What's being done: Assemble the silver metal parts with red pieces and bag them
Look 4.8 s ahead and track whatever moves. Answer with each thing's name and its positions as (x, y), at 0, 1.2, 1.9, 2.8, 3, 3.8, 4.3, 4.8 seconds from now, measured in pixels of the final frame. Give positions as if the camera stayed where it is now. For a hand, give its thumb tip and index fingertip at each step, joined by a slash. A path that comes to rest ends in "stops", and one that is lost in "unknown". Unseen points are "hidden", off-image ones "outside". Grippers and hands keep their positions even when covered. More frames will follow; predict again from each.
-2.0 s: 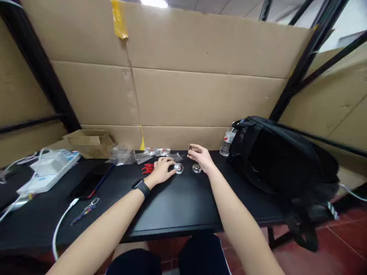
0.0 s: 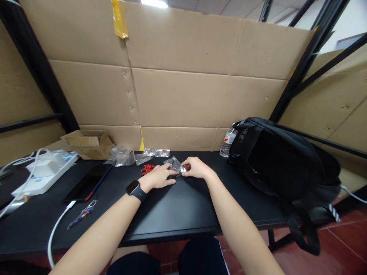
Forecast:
silver disc with red piece: (184, 169) (179, 169) (176, 165) (173, 165) (173, 166) (174, 168) (173, 167) (169, 153)
silver disc with red piece: (185, 168) (180, 168) (177, 165) (174, 164) (174, 165) (175, 168) hidden hidden
small clear plastic bag: (174, 164) (172, 164) (173, 165) (173, 162) (173, 165) (174, 167) (172, 167) (168, 153)
left hand: (175, 182)/(180, 174) (172, 185)/(178, 178) (170, 185)/(177, 178) (167, 165)/(166, 166) (166, 164)/(166, 158) (168, 164)/(169, 161) (166, 164)/(167, 164) (140, 160)/(141, 160)
right hand: (184, 175)/(181, 166) (179, 174)/(179, 169) (177, 165)/(178, 159) (180, 165)/(179, 165) (181, 165)/(178, 156) (178, 164)/(176, 160) (172, 175)/(172, 170) (172, 160)/(172, 156)

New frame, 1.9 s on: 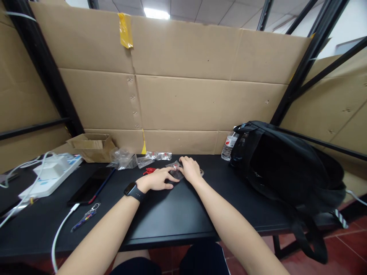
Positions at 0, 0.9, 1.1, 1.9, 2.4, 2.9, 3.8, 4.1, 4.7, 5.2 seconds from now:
silver disc with red piece: (178, 169) (175, 168) (175, 169) (176, 172) (175, 170) (171, 156) (179, 157) stops
small clear plastic bag: (175, 169) (175, 166) (175, 168) (176, 171) (174, 170) (171, 156) (178, 156) stops
silver metal disc: hidden hidden hidden hidden hidden hidden (198, 171) (197, 172) (197, 170) (190, 161)
small red piece: hidden hidden hidden hidden hidden hidden hidden (153, 170) (167, 167) (170, 163)
left hand: (171, 188)/(179, 182) (169, 169)/(168, 169) (167, 167)/(168, 161) (170, 168)/(171, 165) (168, 167)/(169, 167) (142, 163)/(144, 163) (152, 167)/(155, 166) (152, 170)/(154, 171) (166, 167)/(164, 168) (170, 163)/(170, 165)
right hand: (179, 168)/(180, 162) (181, 169)/(181, 168) (183, 168)/(180, 160) (180, 167)/(178, 163) (174, 178)/(174, 174) (174, 163)/(174, 159) (198, 177)/(193, 169) (199, 177)/(194, 169) (199, 177)/(194, 168) (190, 168)/(187, 158)

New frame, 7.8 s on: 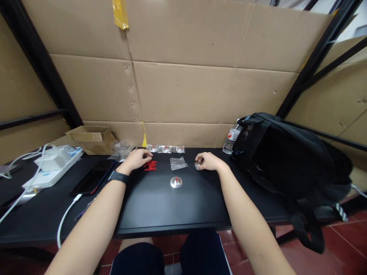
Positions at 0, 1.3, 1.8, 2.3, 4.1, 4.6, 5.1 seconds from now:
silver metal disc: (198, 165) (190, 156) (176, 154) (175, 155) (163, 177) stops
small red piece: hidden (161, 153) (173, 153) (173, 154) (164, 173) stops
left hand: (152, 158)/(152, 157) (162, 153)/(162, 155) (176, 154)/(176, 156) (174, 154)/(175, 155) (164, 176)/(166, 176) (162, 177)/(163, 176) (161, 175)/(162, 176)
right hand: (199, 169)/(196, 162) (191, 161)/(188, 156) (175, 160)/(177, 151) (176, 158)/(177, 155) unknown

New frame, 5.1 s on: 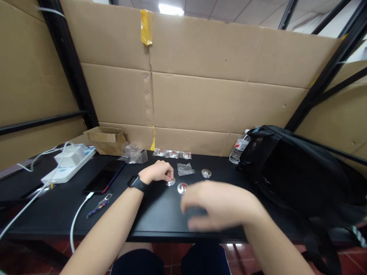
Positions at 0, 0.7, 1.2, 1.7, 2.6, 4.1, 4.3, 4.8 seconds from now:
silver metal disc: (182, 189) (181, 179) (186, 163) (187, 163) (189, 162) (192, 177) (190, 177) (189, 174)
silver metal disc: (170, 182) (174, 173) (183, 163) (185, 163) (187, 162) (192, 178) (189, 177) (188, 175)
small red piece: (184, 187) (183, 178) hidden hidden hidden hidden hidden hidden
small red piece: (171, 179) (173, 170) hidden hidden hidden hidden hidden hidden
left hand: (169, 180)/(170, 181) (174, 169)/(174, 172) (184, 161)/(183, 163) (185, 162)/(185, 164) (185, 167)/(187, 167) (181, 188)/(189, 182) (181, 190)/(188, 183) (182, 191)/(188, 182)
right hand: (186, 199)/(183, 192) (185, 177)/(182, 180) (188, 162)/(187, 158) (189, 160)/(185, 157) (188, 166)/(188, 158) (194, 183)/(194, 180) (192, 181)/(192, 179) (189, 182)/(190, 175)

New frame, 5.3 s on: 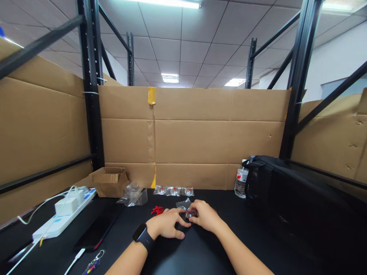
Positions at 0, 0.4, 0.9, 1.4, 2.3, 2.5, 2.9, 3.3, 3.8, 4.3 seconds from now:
small clear plastic bag: (185, 208) (185, 207) (185, 209) (185, 213) (190, 214) (189, 210) (188, 207) (188, 210) (189, 209) (193, 205)
silver metal disc: (190, 215) (190, 213) (189, 216) (187, 211) (189, 212) (189, 212) (188, 208) (189, 211) (190, 209) (194, 204)
silver metal disc: (189, 215) (189, 214) (189, 216) (187, 211) (189, 212) (188, 211) (188, 207) (189, 211) (189, 208) (194, 203)
left hand: (184, 241)/(191, 227) (182, 238)/(191, 226) (182, 238)/(190, 224) (181, 236)/(189, 226) (185, 216)/(185, 213) (185, 213)/(184, 214) (183, 209)/(181, 214) (184, 211)/(180, 214) (187, 213)/(186, 209) (183, 210)/(184, 202)
right hand: (192, 221)/(191, 214) (192, 220)/(191, 215) (193, 218)/(193, 213) (189, 212)/(191, 207) (196, 216)/(191, 209) (193, 211)/(192, 212) (195, 208)/(193, 198) (197, 216)/(192, 212) (193, 207)/(191, 208) (200, 205)/(197, 197)

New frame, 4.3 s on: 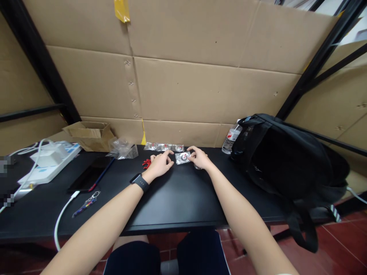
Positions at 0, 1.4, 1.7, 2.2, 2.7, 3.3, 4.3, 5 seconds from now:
small clear plastic bag: (183, 158) (190, 148) stops
silver metal disc: (184, 157) (190, 148) stops
silver metal disc: (184, 157) (190, 149) stops
silver metal disc: hidden (198, 164) (188, 154) (176, 154) (176, 155) (176, 154) (175, 155) (179, 163)
small red piece: hidden (160, 152) (170, 153) (174, 154) (173, 155) (175, 154) hidden (179, 163)
left hand: (173, 162)/(174, 156) (159, 152)/(159, 152) (170, 154)/(170, 155) (174, 154)/(175, 155) (173, 156)/(174, 156) (174, 154)/(175, 155) (173, 156)/(176, 155) (177, 164)/(179, 162)
right hand: (190, 158)/(188, 152) (199, 166)/(195, 160) (186, 159)/(184, 151) (175, 160)/(177, 152) (175, 160)/(177, 155) (176, 160)/(179, 154) (177, 154)/(177, 156) (180, 158)/(180, 160)

